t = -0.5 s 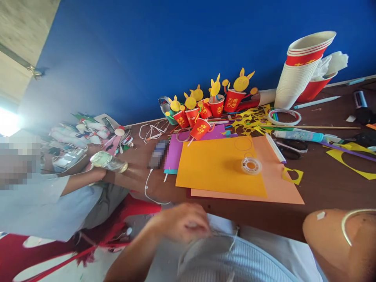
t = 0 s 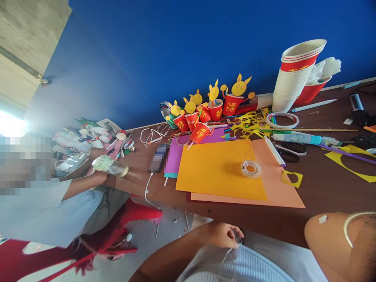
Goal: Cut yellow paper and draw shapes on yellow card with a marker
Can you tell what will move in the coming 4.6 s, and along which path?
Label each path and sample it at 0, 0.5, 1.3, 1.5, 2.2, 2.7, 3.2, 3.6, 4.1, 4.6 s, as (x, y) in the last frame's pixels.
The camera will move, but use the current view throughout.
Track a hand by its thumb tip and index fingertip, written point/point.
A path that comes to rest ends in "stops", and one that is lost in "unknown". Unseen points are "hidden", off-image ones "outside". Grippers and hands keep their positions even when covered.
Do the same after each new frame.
white wired earphone: hidden (176, 244) (175, 165) (184, 148) (185, 133) (184, 135) (184, 134) stops

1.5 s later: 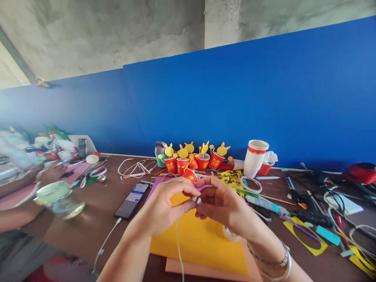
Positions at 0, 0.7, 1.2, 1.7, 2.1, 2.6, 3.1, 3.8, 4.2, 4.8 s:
white wired earphone: (196, 200) (197, 185) (196, 187) (201, 188) (202, 187) (203, 187) (203, 187) (202, 189) stops
left hand: (196, 203)/(199, 197) (196, 185)/(196, 184) (195, 186)/(197, 185) (197, 189)/(199, 190) (199, 189)/(200, 190) (198, 189)/(201, 190) (198, 189)/(200, 189) (197, 190)/(201, 193) (197, 191)/(200, 194) (198, 193)/(202, 194)
right hand: (197, 207)/(197, 190) (198, 188)/(200, 185) (199, 189)/(201, 189) (203, 187)/(202, 190) (205, 186)/(204, 188) (206, 188)/(208, 188) (206, 187)/(206, 187) (204, 191)/(206, 190) (204, 193)/(205, 192) (207, 196)/(204, 193)

